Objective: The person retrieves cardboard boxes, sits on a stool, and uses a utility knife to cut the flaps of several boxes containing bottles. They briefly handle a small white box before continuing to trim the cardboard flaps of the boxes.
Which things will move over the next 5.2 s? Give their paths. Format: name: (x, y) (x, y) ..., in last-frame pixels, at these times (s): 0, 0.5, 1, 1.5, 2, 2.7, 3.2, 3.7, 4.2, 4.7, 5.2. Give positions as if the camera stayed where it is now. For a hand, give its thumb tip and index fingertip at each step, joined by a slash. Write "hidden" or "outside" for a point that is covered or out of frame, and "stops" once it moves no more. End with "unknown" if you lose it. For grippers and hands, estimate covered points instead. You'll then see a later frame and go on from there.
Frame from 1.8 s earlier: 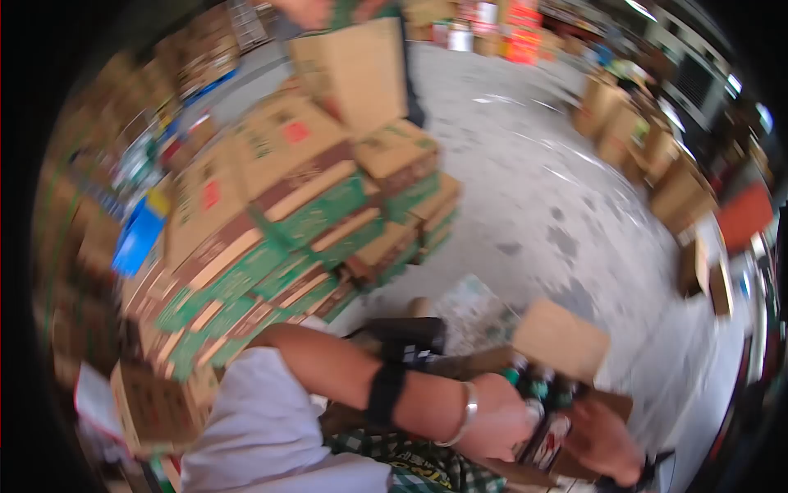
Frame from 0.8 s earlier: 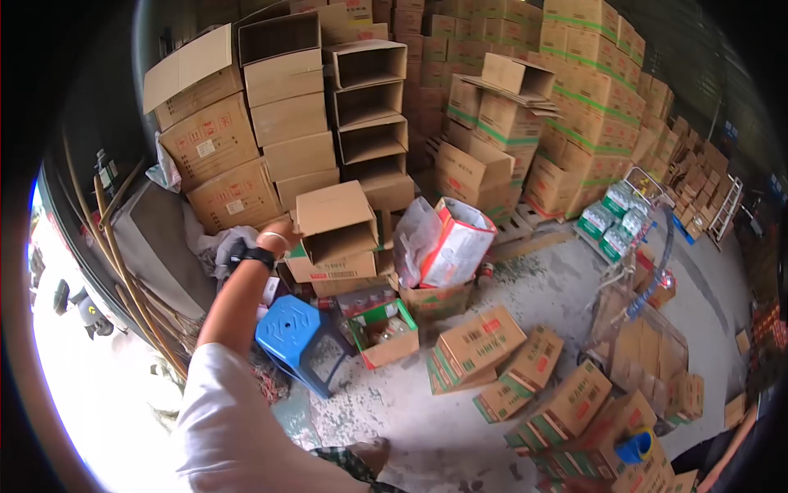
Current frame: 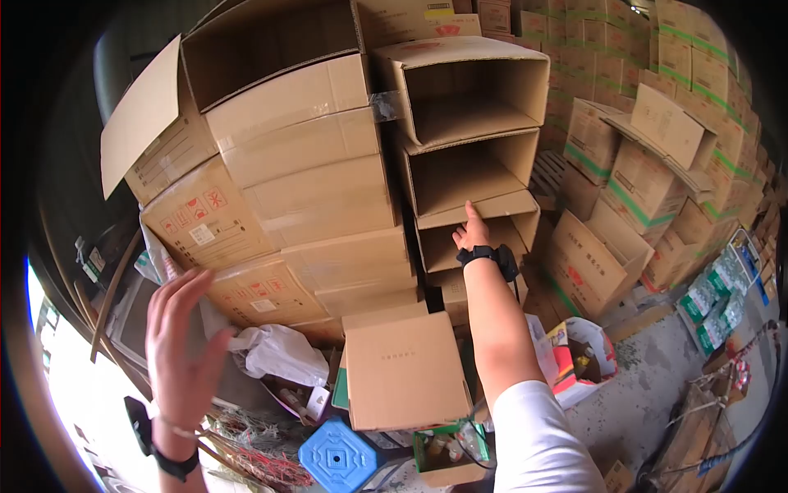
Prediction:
empty brown cardboard box: (468, 91) (476, 99) (716, 154) hidden hidden hidden hidden hidden hidden hidden hidden
empty brown cardboard box: (470, 171) (490, 198) (728, 364) hidden hidden hidden hidden hidden hidden hidden hidden
empty brown cardboard box: (478, 234) (489, 263) (672, 462) hidden hidden hidden hidden hidden hidden hidden hidden
left hand: (225, 338)/(209, 283) (442, 154)/(455, 124) (689, 262)/(737, 227) unknown
right hand: (467, 200)/(466, 216) (475, 229)/(478, 224) (688, 418)/(701, 401) unknown

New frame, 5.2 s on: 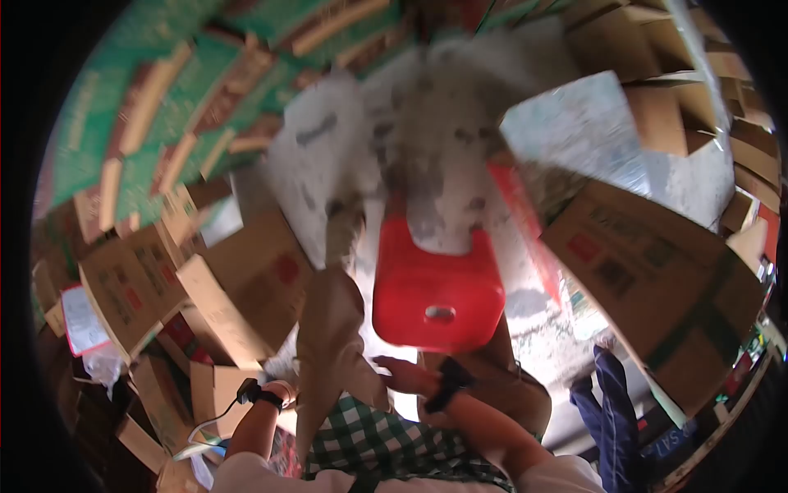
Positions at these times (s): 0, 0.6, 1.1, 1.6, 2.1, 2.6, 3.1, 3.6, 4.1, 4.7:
red plastic stool: (438, 290) (438, 290) (438, 290) (438, 290) (438, 290) (438, 290) (438, 290) (438, 290) (438, 290) (459, 301)
green and brown carton of tea bottles: (653, 290) (653, 290) (657, 321) (639, 327) (668, 315) (673, 325) (669, 344) (678, 335) stops
pair of white-capped tea bottles: hidden hidden hidden (664, 400) (715, 125) (694, 126) (675, 128) (675, 128) (675, 128) hidden
white-capped amber tea bottle: hidden hidden hidden hidden hidden hidden hidden (728, 249) (699, 168) hidden
left hand: (307, 379)/(295, 376) outside (744, 344)/(744, 289) (718, 319)/(695, 313) (746, 325)/(729, 312) (742, 320)/(725, 311) (744, 334)/(730, 326) (480, 179)/(448, 161) (325, 323)/(317, 317) (328, 317)/(319, 312)
right hand: (376, 379)/(370, 364) (671, 461)/(678, 450) (736, 322)/(736, 326) unknown

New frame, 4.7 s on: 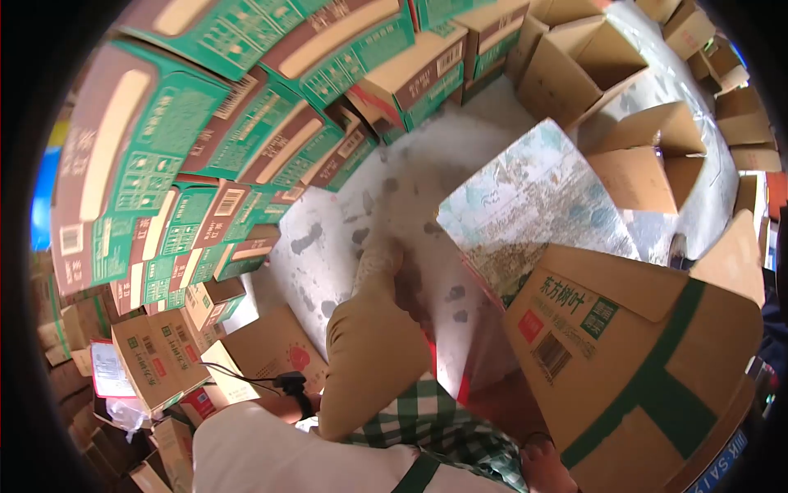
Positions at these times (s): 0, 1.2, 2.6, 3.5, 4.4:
left hand: (330, 395)/(323, 391) outside outside outside outside
right hand: (525, 467)/(518, 457) (453, 467)/(451, 458) outside outside (463, 486)/(467, 473)

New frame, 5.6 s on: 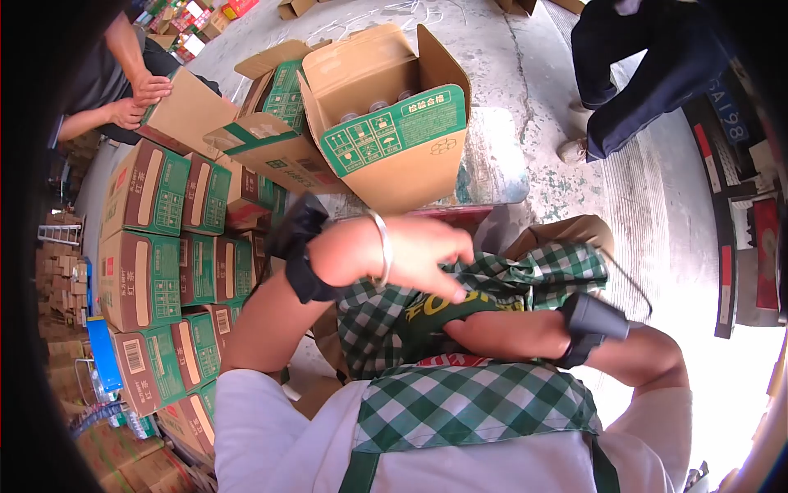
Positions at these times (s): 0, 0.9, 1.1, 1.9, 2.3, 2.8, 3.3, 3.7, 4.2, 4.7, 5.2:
green and brown carton of tea bottles: (388, 123) (378, 122) (371, 123) (373, 132) (370, 126) (362, 129) (362, 129) (427, 114) (420, 126) (425, 120) (417, 118)
slim black utility knife: hidden (539, 140) (528, 139) (495, 147) (482, 147) (485, 160) (492, 177) (598, 136) (500, 189) (492, 192) (542, 210)
left hand: (452, 297)/(459, 260) (428, 150)/(427, 124) (429, 164)/(414, 142) (431, 165)/(415, 149) (428, 162)/(415, 149) (427, 158)/(416, 149) (410, 163)/(404, 147) (553, 131)/(556, 92) (420, 173)/(428, 149) (427, 170)/(427, 148) (437, 151)/(434, 137)
right hand: (464, 338)/(461, 334) (538, 167)/(508, 149) (533, 162)/(508, 155) (513, 163)/(526, 163) (511, 173)/(515, 169) (501, 178)/(509, 177) (514, 194)/(522, 195) (598, 165)/(587, 167) (515, 220)/(527, 224) (503, 220)/(513, 225) (549, 239)/(554, 240)

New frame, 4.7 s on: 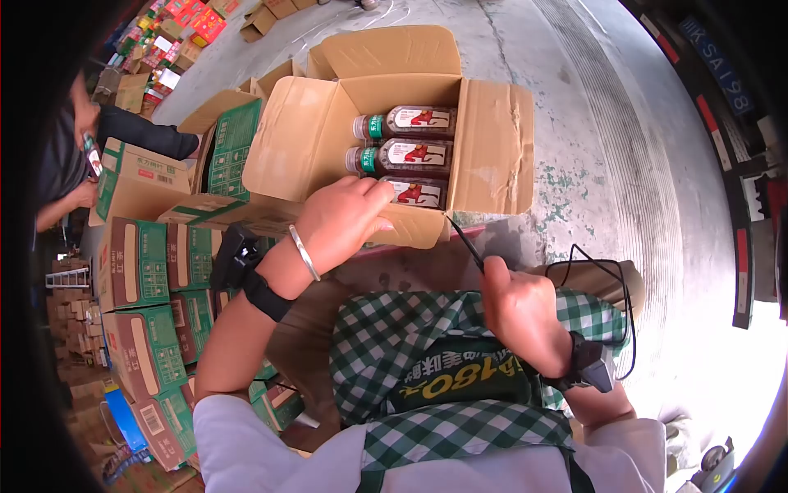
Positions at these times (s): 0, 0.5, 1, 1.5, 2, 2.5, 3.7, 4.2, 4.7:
green and brown carton of tea bottles: (394, 142) (394, 137) (458, 131) (446, 124) (446, 126) (464, 87) (442, 108) (446, 96) (454, 52)
slim black utility knife: (468, 245) (534, 254) (533, 232) (489, 221) (491, 245) (601, 185) (478, 212) (480, 219) (533, 150)
left hand: (387, 227)/(383, 201) (397, 201)/(390, 185) (435, 191)/(454, 149) (419, 189)/(412, 173) (418, 191)/(410, 177) (567, 139)/(568, 95) (410, 163)/(394, 150) (434, 153)/(416, 144) (471, 89)/(459, 76)
right hand: (485, 278)/(495, 286) (543, 289)/(549, 290) (552, 268)/(563, 274) (503, 262)/(516, 271) (502, 279)/(515, 285) (597, 235)/(604, 241) (493, 253)/(500, 251) (486, 208)/(475, 209) (540, 142)/(530, 140)

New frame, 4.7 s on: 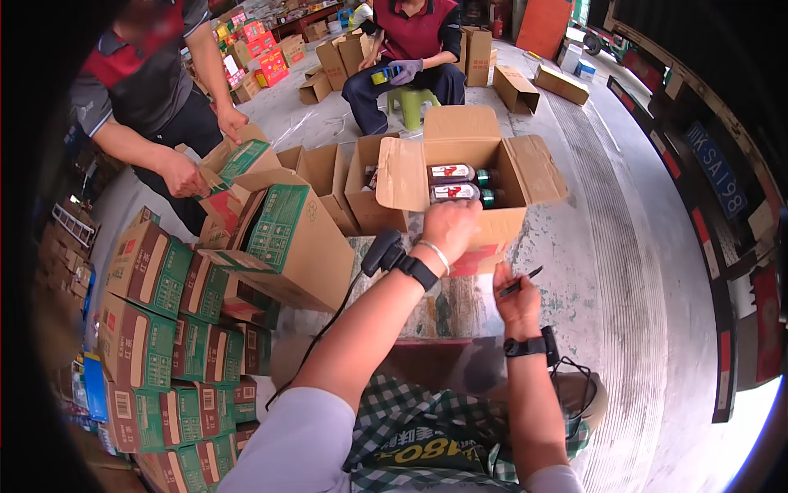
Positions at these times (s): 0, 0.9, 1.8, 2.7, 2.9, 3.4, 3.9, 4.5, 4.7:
green and brown carton of tea bottles: (470, 191) (459, 162) (459, 162) (459, 162) (459, 162) (459, 162) (459, 162) (459, 162) hidden
green and brown carton of tea bottles: (281, 240) (298, 241) (318, 300) (373, 341) (385, 322) (394, 322) (380, 326) (385, 324) (367, 305)
slim black utility knife: (521, 281) (675, 391) hidden hidden hidden (451, 296) (552, 272) (414, 311) (415, 294)
left hand: (477, 227)/(469, 215) (323, 226)/(294, 180) (299, 357)/(281, 351) (380, 402)/(372, 401) (397, 381)/(394, 379) (411, 360)/(405, 359) (381, 361)/(367, 354) (400, 358)/(400, 350) (353, 342)/(360, 337)
right hand: (528, 274)/(520, 272) (662, 410)/(655, 408) (375, 358)/(367, 357) (410, 376)/(398, 371) (416, 353)/(402, 350) (438, 308)/(435, 314) (544, 293)/(542, 293) (429, 316)/(430, 319) (426, 309)/(429, 311)

